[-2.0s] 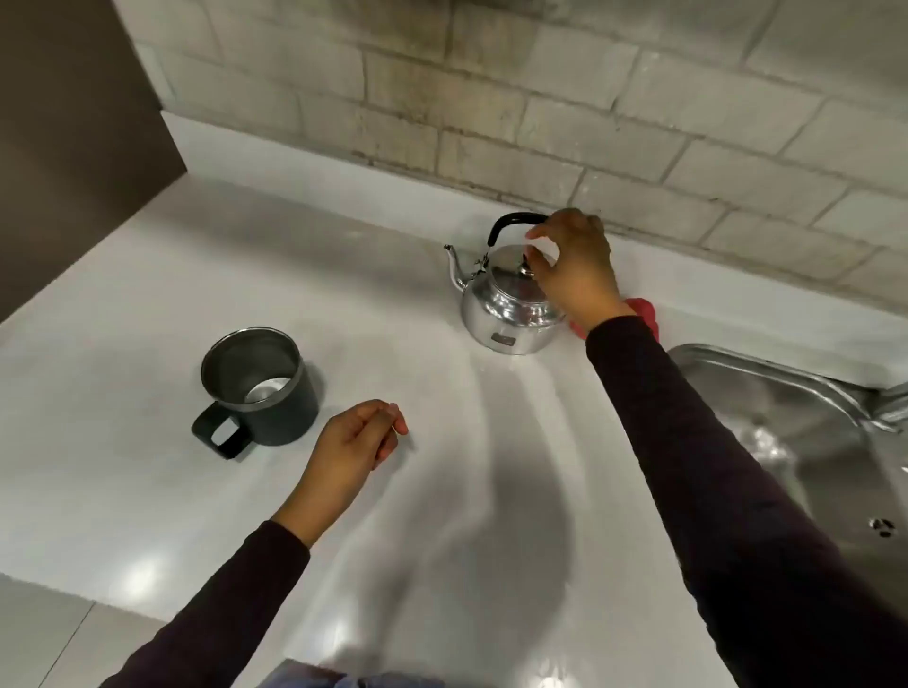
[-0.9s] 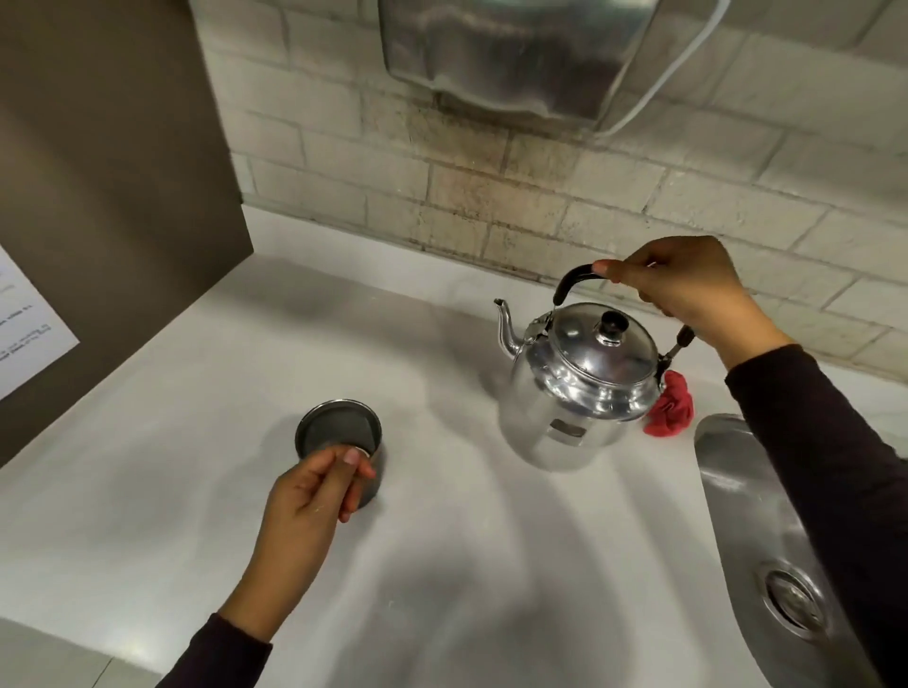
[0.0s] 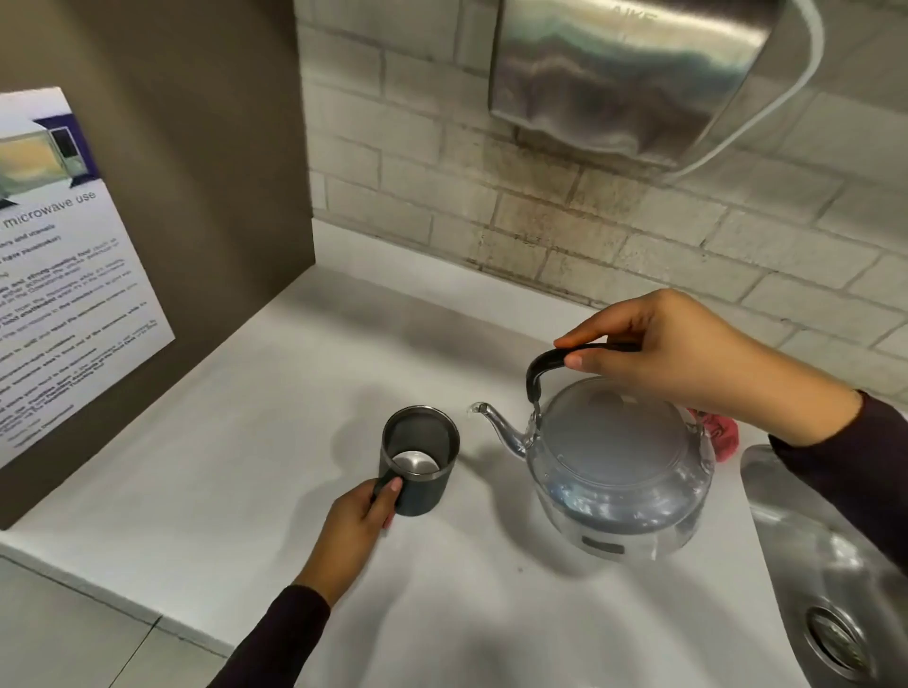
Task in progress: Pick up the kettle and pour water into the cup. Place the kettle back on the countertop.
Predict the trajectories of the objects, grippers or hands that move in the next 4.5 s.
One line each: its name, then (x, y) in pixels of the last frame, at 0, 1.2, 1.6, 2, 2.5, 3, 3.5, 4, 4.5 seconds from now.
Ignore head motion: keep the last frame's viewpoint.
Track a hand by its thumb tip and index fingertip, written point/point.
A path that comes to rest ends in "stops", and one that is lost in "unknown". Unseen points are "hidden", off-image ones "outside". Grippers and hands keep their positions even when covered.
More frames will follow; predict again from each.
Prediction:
silver kettle with black handle: (619, 465) (658, 480) (660, 477) (662, 475) (674, 478) (672, 475) (654, 482) (642, 520) (636, 471)
left hand: (395, 479)/(384, 520) (398, 480)/(383, 518) (397, 480)/(382, 517) (397, 480)/(391, 520) (399, 480)/(385, 517) (397, 479)/(394, 519) (397, 479)/(385, 518) (362, 449)/(364, 482) (486, 444)/(484, 477)
right hand: (559, 358)/(550, 346) (546, 367)/(537, 364) (543, 365)/(538, 362) (539, 365)/(534, 361) (541, 362)/(535, 360) (538, 360)/(533, 357) (549, 370)/(553, 373) (650, 393)/(710, 454) (697, 373)/(692, 409)

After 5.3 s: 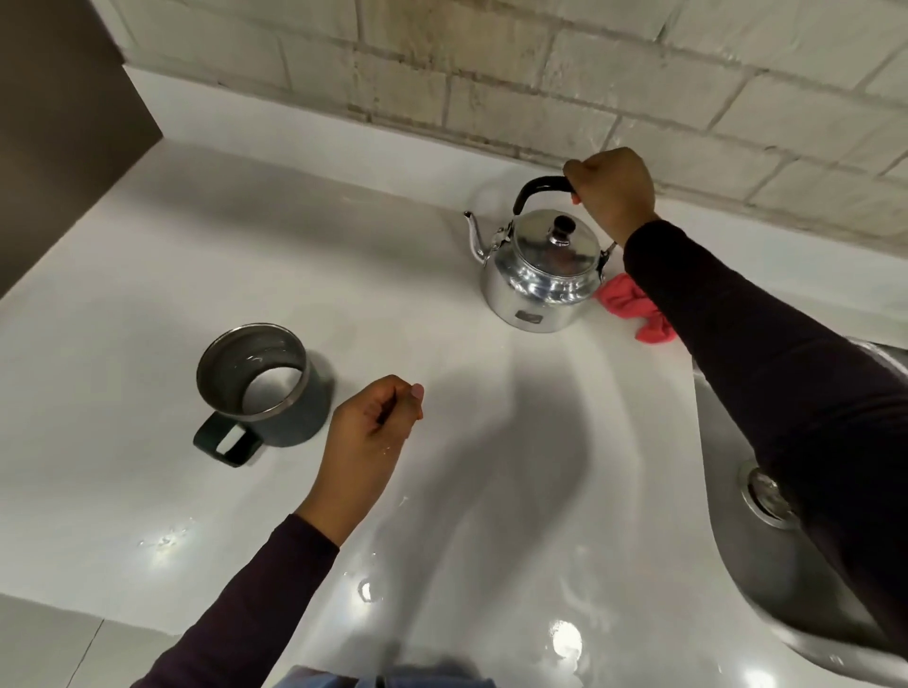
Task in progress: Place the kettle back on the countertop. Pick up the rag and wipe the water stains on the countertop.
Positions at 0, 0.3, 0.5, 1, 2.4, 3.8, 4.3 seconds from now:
dark green metal mug: (264, 387) (264, 387) (264, 387) (264, 387) (264, 387) (287, 393) (359, 380)
red rag: (634, 306) (634, 306) (634, 306) (682, 302) (329, 544) (150, 499) (247, 366)
left hand: (417, 385)/(412, 426) (468, 362)/(460, 399) (546, 346)/(536, 374) (689, 328)/(658, 331) (294, 435)/(301, 465) (202, 504)/(204, 430) (240, 343)/(264, 316)
right hand: (577, 171)/(572, 202) (627, 187)/(614, 193) (683, 292)/(657, 291) (717, 425)/(699, 424) (469, 438)/(451, 442) (225, 429)/(239, 486) (300, 412)/(316, 490)

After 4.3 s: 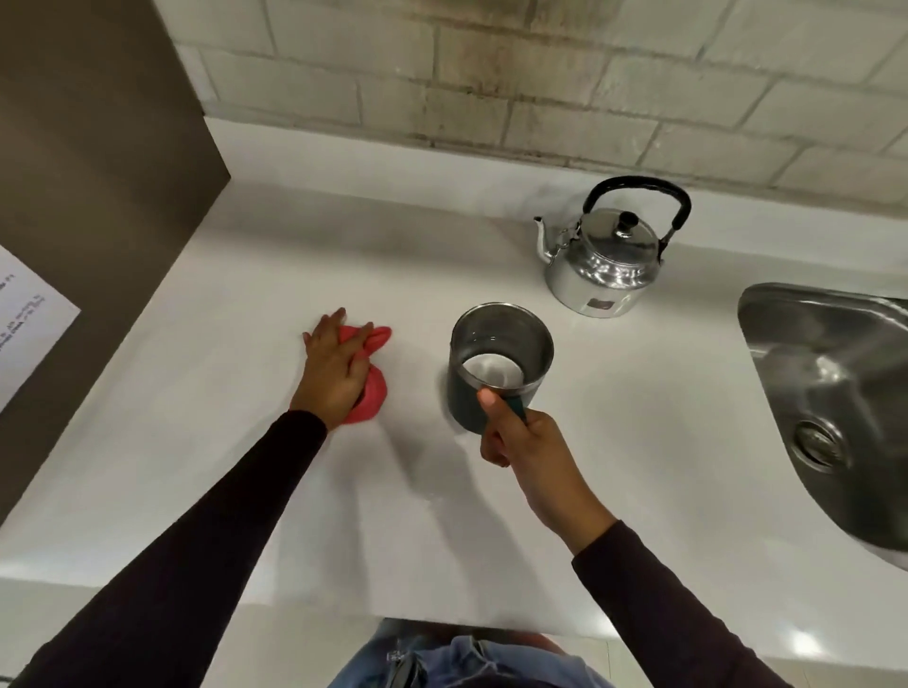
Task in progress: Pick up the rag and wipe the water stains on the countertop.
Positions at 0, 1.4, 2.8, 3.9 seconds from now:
dark green metal mug: (498, 366) (541, 350) (429, 385) (429, 385)
red rag: (360, 374) (411, 486) (433, 533) (724, 303)
left hand: (359, 352)/(368, 328) (433, 486)/(471, 449) (442, 547)/(486, 510) (751, 280)/(732, 278)
right hand: (478, 391)/(516, 450) (534, 373)/(576, 422) (530, 457)/(531, 446) (820, 366)/(824, 366)

